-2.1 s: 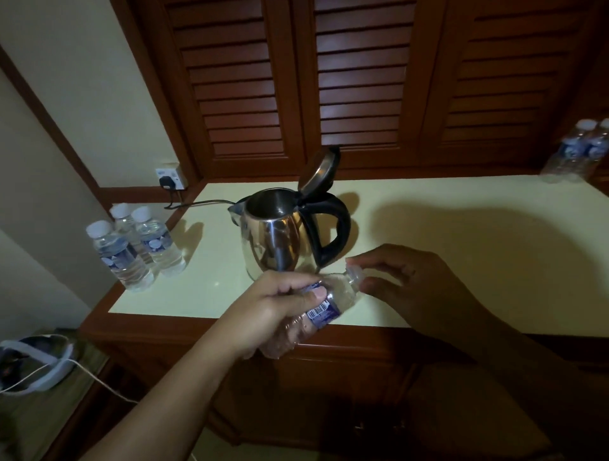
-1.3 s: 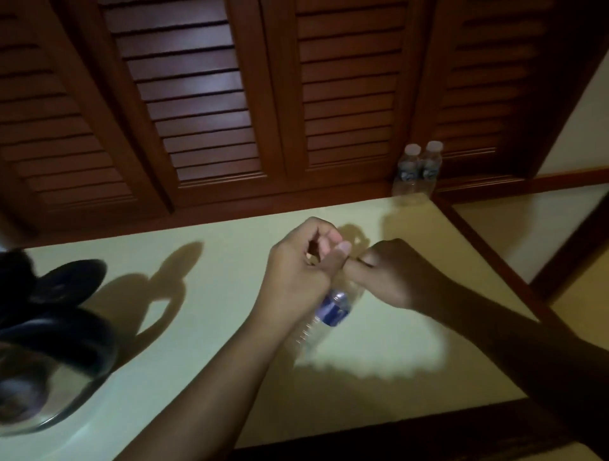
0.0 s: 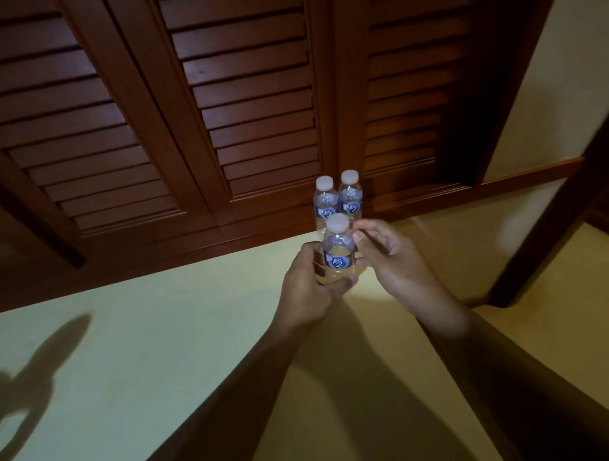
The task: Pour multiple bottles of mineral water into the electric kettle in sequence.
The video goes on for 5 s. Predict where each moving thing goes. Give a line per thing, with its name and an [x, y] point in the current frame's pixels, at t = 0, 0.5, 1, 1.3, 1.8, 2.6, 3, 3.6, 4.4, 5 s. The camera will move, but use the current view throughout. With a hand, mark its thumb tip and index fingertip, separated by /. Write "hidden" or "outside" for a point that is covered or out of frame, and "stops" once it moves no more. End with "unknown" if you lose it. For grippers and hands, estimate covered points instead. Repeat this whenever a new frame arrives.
clear water bottle with blue label: [339, 255] [359, 224] stops
white bottle cap: [338, 222] [358, 194] stops
left hand: [355, 275]/[332, 249] [370, 245]/[346, 224] [354, 252]/[337, 238] [273, 312]/[282, 286] outside outside outside outside outside outside
right hand: [356, 235]/[350, 226] [378, 226]/[367, 216] [379, 249]/[378, 235] [304, 331]/[296, 304] outside outside outside unknown

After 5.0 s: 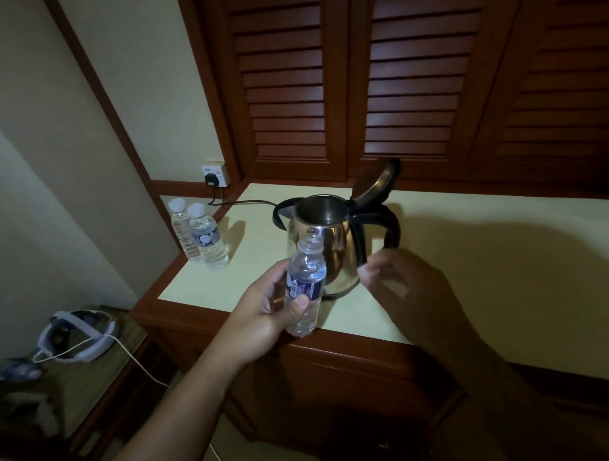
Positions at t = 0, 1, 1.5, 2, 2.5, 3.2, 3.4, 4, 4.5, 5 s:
clear water bottle with blue label: [305, 286] [281, 206] [277, 190] [282, 180] [287, 175] [345, 287] [389, 302] outside outside outside
white bottle cap: [366, 274] [370, 303] [370, 303] [370, 303] [371, 302] [398, 289] [430, 299] outside outside outside
left hand: [310, 297]/[310, 264] [282, 216]/[279, 175] [262, 200]/[293, 164] [264, 203]/[301, 163] [265, 203]/[307, 165] [350, 304]/[343, 270] [387, 318]/[389, 285] outside/[598, 317] outside outside
right hand: [366, 277]/[367, 271] [360, 309]/[392, 275] [362, 310]/[386, 277] [365, 309]/[376, 281] [367, 312]/[369, 296] [389, 304]/[390, 292] [426, 313]/[423, 290] outside outside outside

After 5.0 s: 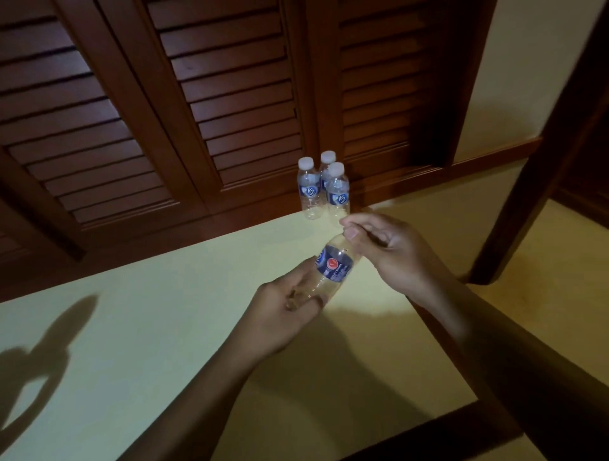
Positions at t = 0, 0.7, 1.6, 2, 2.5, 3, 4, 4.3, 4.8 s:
clear water bottle with blue label: [328, 268] [314, 212] [304, 202] hidden hidden hidden hidden hidden hidden
white bottle cap: [352, 231] [308, 186] [302, 176] hidden hidden hidden hidden hidden hidden
left hand: [322, 294]/[320, 252] [321, 232]/[310, 215] [247, 292]/[248, 264] outside/[33, 446] outside outside outside outside outside
right hand: [348, 231]/[342, 225] [351, 216]/[346, 207] [268, 294]/[262, 268] outside/[43, 439] outside outside outside outside outside

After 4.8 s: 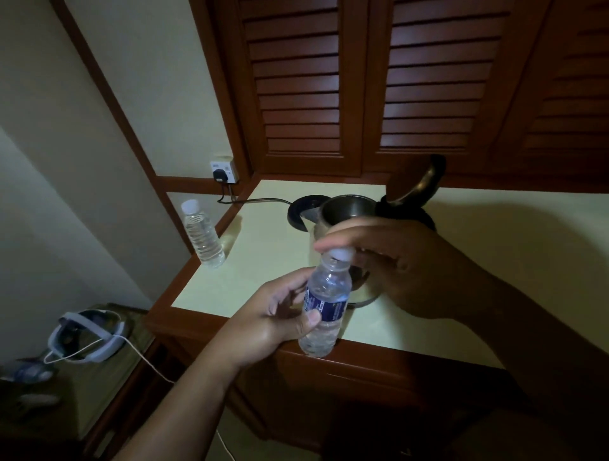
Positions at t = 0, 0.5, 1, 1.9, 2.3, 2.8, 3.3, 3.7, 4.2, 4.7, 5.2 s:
clear water bottle with blue label: [325, 305] [328, 286] [298, 220] [308, 180] [317, 181] [313, 181] [323, 286] [348, 333] [409, 353] [591, 295] outside
white bottle cap: [341, 253] [399, 303] [401, 304] [401, 304] [401, 304] [401, 306] [401, 301] [394, 322] [478, 337] outside outside
left hand: [316, 312]/[330, 278] [330, 300]/[335, 260] [303, 236]/[310, 195] [293, 209]/[334, 168] [298, 215]/[341, 177] [298, 218]/[338, 172] [330, 299]/[326, 265] [346, 345]/[347, 310] [416, 332]/[417, 342] outside/[574, 294] outside
right hand: [353, 245]/[318, 241] [399, 309]/[393, 312] [388, 319]/[418, 294] [387, 315]/[417, 281] [389, 314]/[416, 282] [396, 315]/[401, 301] [395, 315]/[395, 290] [393, 336]/[383, 304] [474, 351]/[462, 314] outside outside

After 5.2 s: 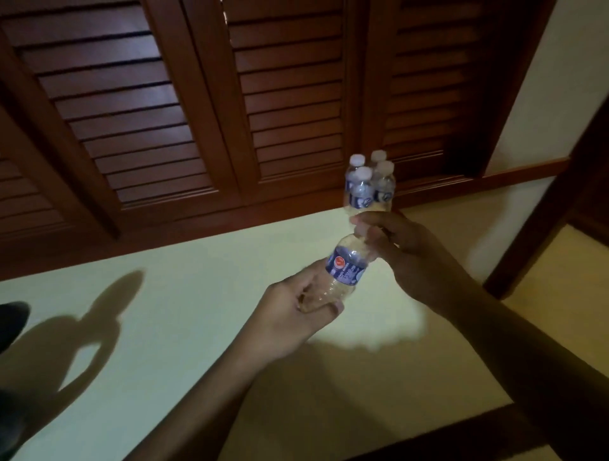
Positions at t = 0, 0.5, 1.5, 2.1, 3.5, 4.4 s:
clear water bottle with blue label: [341, 270] [389, 242] [397, 205] [397, 205] hidden hidden
white bottle cap: [363, 229] [399, 210] [400, 180] [400, 180] hidden hidden
left hand: [338, 303]/[341, 259] [387, 273]/[383, 255] [393, 233]/[377, 220] [234, 326]/[242, 300] outside outside
right hand: [367, 226]/[351, 222] [409, 208]/[392, 200] [412, 220]/[412, 207] [269, 321]/[255, 298] outside outside

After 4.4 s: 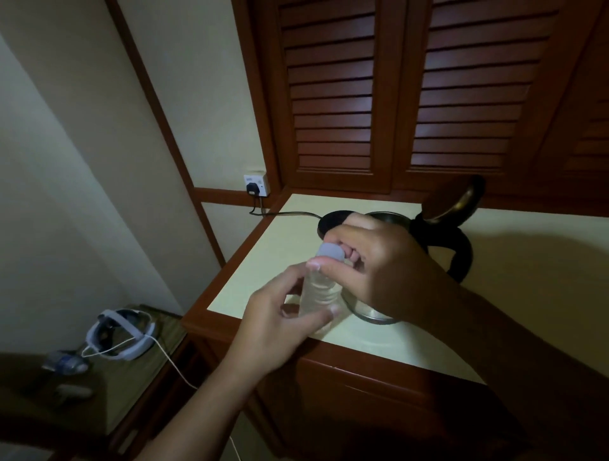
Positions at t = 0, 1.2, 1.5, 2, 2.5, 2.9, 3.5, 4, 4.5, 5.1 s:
clear water bottle without label: [321, 288] [360, 280] [342, 238] [338, 211] [343, 197] [349, 193] [338, 208] [388, 314] [455, 349] outside
white bottle cap: [331, 253] [438, 330] [437, 329] [437, 329] [437, 329] [437, 329] [438, 330] [443, 321] [509, 341] outside
left hand: [333, 309]/[325, 270] [368, 293]/[360, 246] [350, 251]/[346, 216] [337, 220]/[362, 179] [319, 220]/[361, 182] [324, 223]/[368, 184] [336, 230]/[353, 175] [391, 326]/[386, 291] [442, 342]/[455, 330] outside
right hand: [314, 258]/[327, 248] [439, 341]/[438, 339] [431, 342]/[458, 313] [428, 337]/[456, 307] [432, 339]/[451, 309] [431, 337]/[445, 312] [434, 336]/[432, 330] [435, 337]/[435, 312] [513, 361]/[496, 321] outside

